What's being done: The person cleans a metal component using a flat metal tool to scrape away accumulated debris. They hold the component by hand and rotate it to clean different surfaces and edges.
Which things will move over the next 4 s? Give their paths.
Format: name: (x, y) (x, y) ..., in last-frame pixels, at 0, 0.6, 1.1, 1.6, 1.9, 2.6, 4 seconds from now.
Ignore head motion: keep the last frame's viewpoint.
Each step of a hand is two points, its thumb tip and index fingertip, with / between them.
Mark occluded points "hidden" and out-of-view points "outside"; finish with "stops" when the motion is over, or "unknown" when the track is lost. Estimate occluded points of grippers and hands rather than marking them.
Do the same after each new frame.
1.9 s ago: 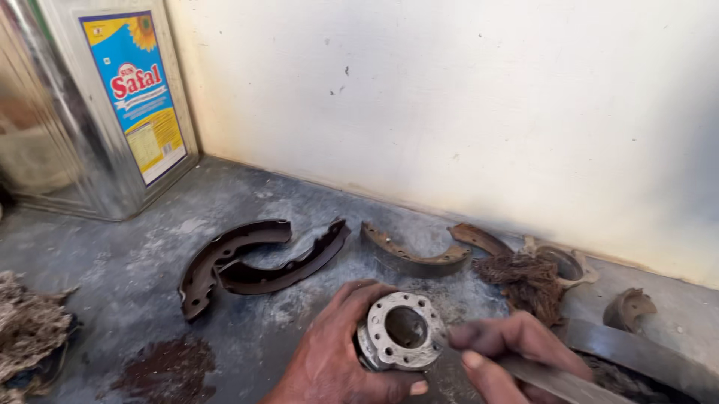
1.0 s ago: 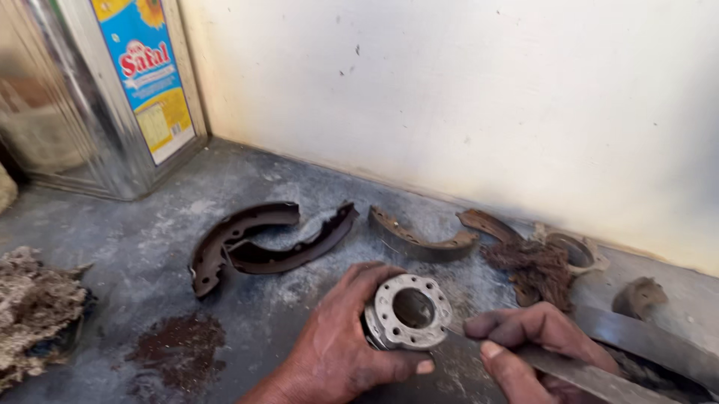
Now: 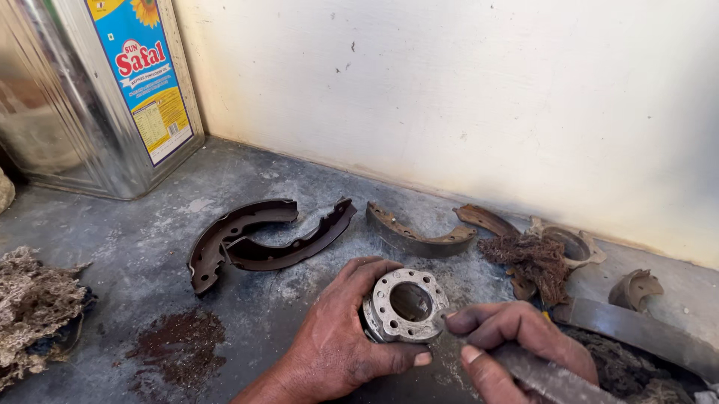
flat metal scraper blade: (536, 370) (523, 377) (524, 369) (507, 370) (476, 374) (487, 378) (472, 344)
right hand: (466, 351)/(473, 355) (456, 352)/(465, 358) (462, 352)/(470, 356) (459, 361)/(471, 359) (444, 366)/(457, 373) (449, 368)/(459, 371) (454, 354)/(448, 321)

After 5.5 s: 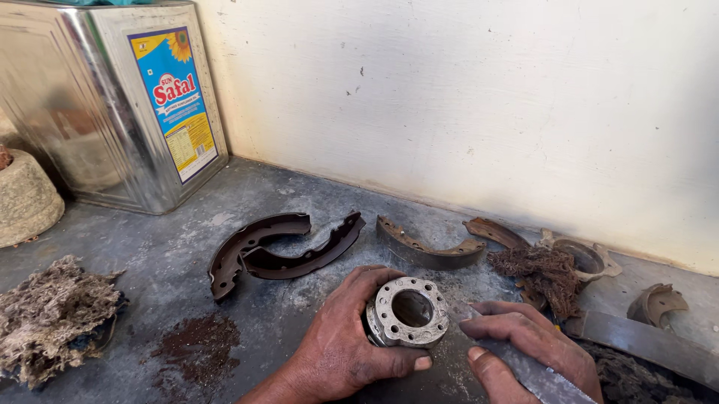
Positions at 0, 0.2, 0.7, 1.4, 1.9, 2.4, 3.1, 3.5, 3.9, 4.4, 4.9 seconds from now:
flat metal scraper blade: (526, 364) (520, 358) (512, 352) (532, 349) (536, 349) (533, 351) (537, 351) (539, 358) (533, 361) (539, 364) (518, 363)
right hand: (476, 353)/(473, 327) (475, 352)/(468, 328) (482, 345)/(468, 329) (490, 343)/(478, 323) (493, 341)/(482, 324) (492, 342)/(481, 326) (492, 343)/(484, 326) (490, 345)/(481, 330) (503, 356)/(490, 341) (492, 350)/(485, 335) (479, 352)/(470, 334)

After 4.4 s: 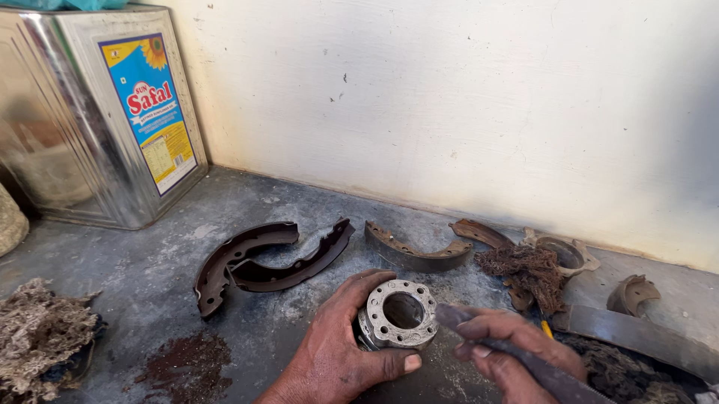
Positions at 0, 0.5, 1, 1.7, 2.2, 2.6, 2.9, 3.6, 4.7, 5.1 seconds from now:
flat metal scraper blade: (526, 358) (506, 358) (493, 365) (502, 349) (494, 334) (495, 331) (488, 328) (491, 329) (479, 335) (486, 338)
left hand: (421, 355)/(389, 276) (426, 364)/(391, 275) (424, 360)/(392, 276) (421, 354)/(391, 277) (418, 353)/(394, 276) (420, 348)/(399, 278) (418, 348)/(398, 280) (421, 343)/(400, 277) (435, 360)/(405, 282) (432, 364)/(401, 288)
right hand: (480, 347)/(474, 333) (468, 350)/(459, 333) (458, 337)/(447, 318) (463, 328)/(463, 301) (474, 319)/(473, 302) (452, 306)/(454, 295) (449, 303)/(449, 290) (447, 308)/(446, 291) (449, 303)/(447, 286) (448, 312)/(443, 296)

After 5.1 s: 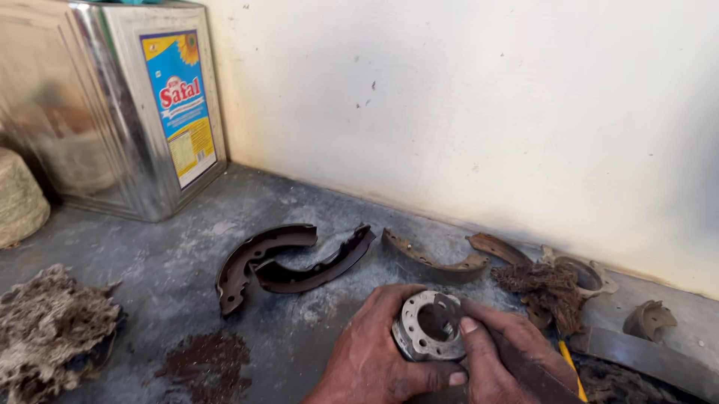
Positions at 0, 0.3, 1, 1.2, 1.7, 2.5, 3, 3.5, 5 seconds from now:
flat metal scraper blade: (508, 356) (500, 357) (502, 354) (517, 351) (515, 351) (501, 351) (493, 353) (543, 351) (499, 347)
left hand: (458, 379)/(424, 301) (459, 375)/(428, 299) (456, 361)/(426, 288) (459, 365)/(426, 290) (449, 367)/(413, 291) (461, 370)/(414, 301) (460, 371)/(416, 299) (463, 366)/(401, 285) (441, 335)/(405, 289)
right hand: (469, 328)/(466, 310) (464, 327)/(463, 307) (463, 325)/(460, 306) (478, 318)/(482, 299) (489, 325)/(489, 311) (463, 325)/(464, 306) (458, 326)/(458, 305) (509, 323)/(507, 312) (465, 318)/(462, 302)

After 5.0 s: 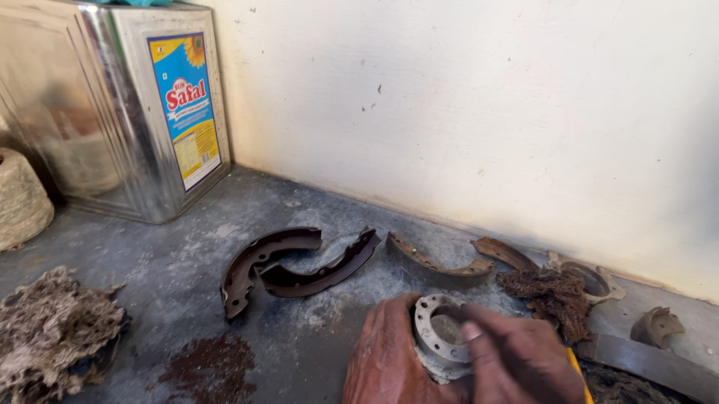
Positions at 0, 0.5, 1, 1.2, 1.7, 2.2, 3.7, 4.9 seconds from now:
flat metal scraper blade: (508, 355) (506, 357) (502, 360) (506, 362) (513, 362) (505, 365) (583, 374) (508, 370)
left hand: (449, 341)/(412, 294) (464, 357)/(414, 293) (467, 366)/(414, 299) (468, 365)/(414, 298) (471, 371)/(412, 299) (476, 372)/(420, 296) (472, 382)/(410, 287) (454, 379)/(414, 290)
right hand: (473, 324)/(471, 309) (482, 327)/(482, 309) (475, 327)/(478, 309) (482, 324)/(484, 310) (484, 328)/(489, 311) (475, 332)/(476, 317) (528, 322)/(525, 317) (458, 343)/(456, 318)

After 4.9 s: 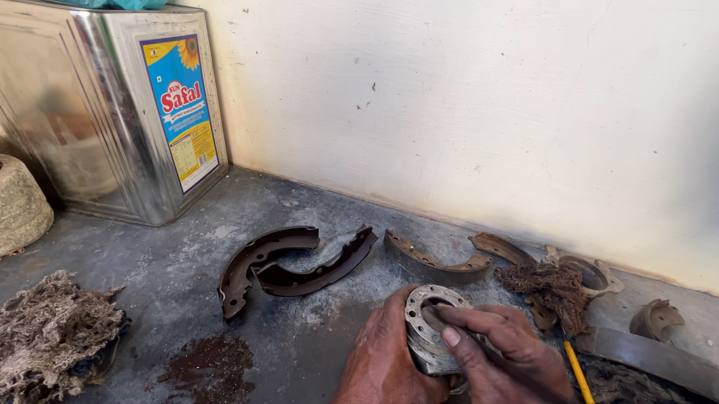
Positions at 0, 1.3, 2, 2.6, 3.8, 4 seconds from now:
round silver metal housing with bolt holes: (438, 331) (441, 337) (442, 336) (446, 335) (432, 344) (433, 341)
flat metal scraper blade: (502, 361) (510, 353) (514, 352) (525, 357) (587, 368) (580, 359)
left hand: (449, 371)/(408, 285) (447, 365)/(415, 294) (451, 351)/(417, 292) (458, 376)/(408, 293) (445, 403)/(445, 307) (447, 350)/(436, 303)
right hand: (453, 335)/(450, 310) (475, 316)/(470, 309) (474, 317)/(468, 308) (490, 322)/(490, 311) (527, 306)/(525, 305) (531, 312)/(531, 298)

